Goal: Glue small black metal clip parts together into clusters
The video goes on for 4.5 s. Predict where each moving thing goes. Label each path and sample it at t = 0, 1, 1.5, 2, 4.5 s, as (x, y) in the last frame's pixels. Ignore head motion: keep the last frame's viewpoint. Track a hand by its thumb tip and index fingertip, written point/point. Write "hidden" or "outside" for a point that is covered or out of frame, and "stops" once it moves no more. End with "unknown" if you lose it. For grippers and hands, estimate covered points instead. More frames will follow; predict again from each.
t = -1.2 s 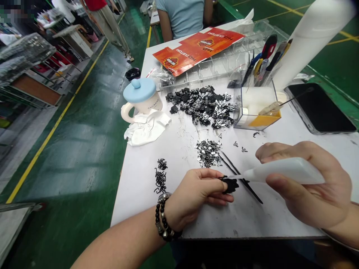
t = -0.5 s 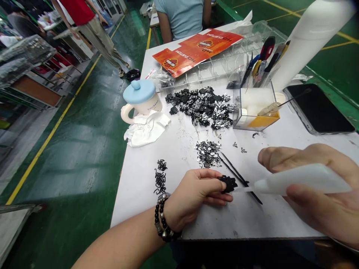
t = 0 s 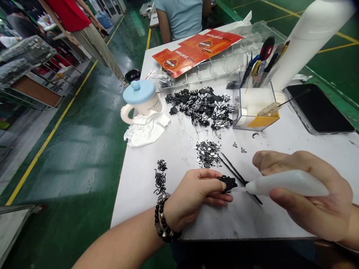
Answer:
small translucent glue bottle: (286, 184) (235, 131) (232, 134) stops
thin black applicator stick: (291, 99) (291, 99) (292, 98) (263, 165) hidden
left hand: (230, 186)/(223, 179) (226, 189)/(222, 179) (223, 188)/(219, 177) (229, 190)/(222, 180) (227, 186)/(222, 179)
right hand: (267, 191)/(270, 185) (232, 139)/(244, 131) (291, 94)/(296, 85) (287, 156)/(331, 156) unknown

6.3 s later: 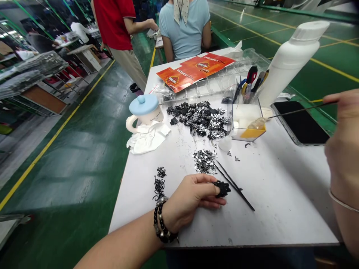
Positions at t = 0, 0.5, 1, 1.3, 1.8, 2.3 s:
left hand: (222, 193)/(217, 184) (221, 192)/(216, 182) (221, 192)/(218, 183) (223, 191)/(218, 183) (224, 190)/(218, 182) (222, 188)/(224, 188)

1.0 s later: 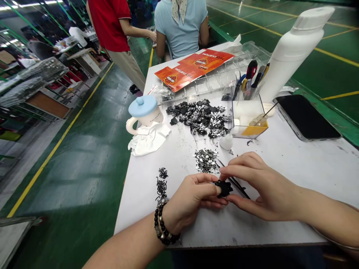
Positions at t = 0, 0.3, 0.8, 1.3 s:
left hand: (223, 192)/(220, 183) (224, 191)/(220, 183) (226, 190)/(220, 182) (224, 188)/(226, 188)
right hand: (232, 192)/(220, 174) (230, 191)/(221, 174) (232, 191)/(222, 175) (232, 189)/(226, 166)

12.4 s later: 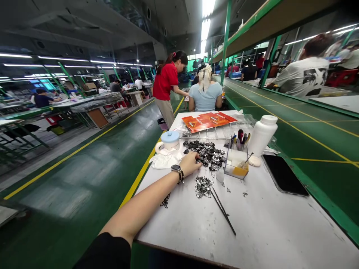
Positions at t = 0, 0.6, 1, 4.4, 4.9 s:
black and silver clip cluster: hidden (196, 181) (200, 186) (211, 202) (211, 201)
left hand: (202, 160)/(201, 156) (203, 183)/(198, 177) (207, 197)/(203, 181) (212, 208)/(211, 198) (212, 208)/(211, 197)

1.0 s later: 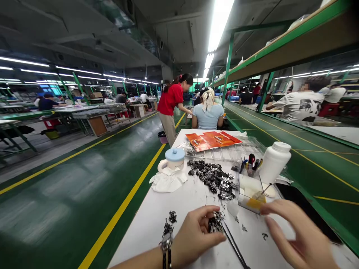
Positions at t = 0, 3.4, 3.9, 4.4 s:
small translucent glue bottle: (232, 208) hidden hidden (271, 213)
black and silver clip cluster: (215, 223) (230, 247) stops
left hand: (228, 241)/(218, 215) (234, 258)/(229, 240) stops

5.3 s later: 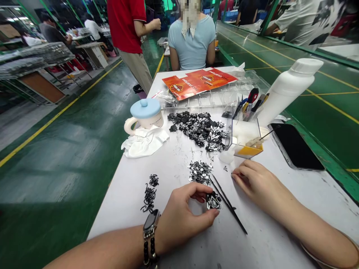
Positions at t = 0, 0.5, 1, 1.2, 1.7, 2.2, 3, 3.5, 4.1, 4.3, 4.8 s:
black and silver clip cluster: (213, 201) (216, 209) (219, 215) (219, 214) (218, 207) (219, 208) (220, 210) (215, 204) stops
tiny metal clip part: (232, 174) hidden hidden hidden (229, 185) (222, 183) (221, 187) hidden hidden hidden hidden
left hand: (216, 214)/(213, 195) (221, 230)/(216, 199) (223, 236)/(220, 204) (223, 235)/(222, 204) (221, 221)/(221, 198) (222, 225)/(224, 198) (222, 228)/(225, 202) (218, 219)/(213, 190) (217, 216)/(214, 195) stops
right hand: (234, 174)/(234, 179) (221, 187)/(222, 193) (227, 199)/(219, 200) (230, 203)/(218, 202) (231, 184)/(233, 188) (227, 184)/(229, 189) (227, 190)/(222, 187) (220, 207)/(220, 201) (222, 199)/(220, 201) (225, 199)/(221, 201) (227, 207)/(222, 206)

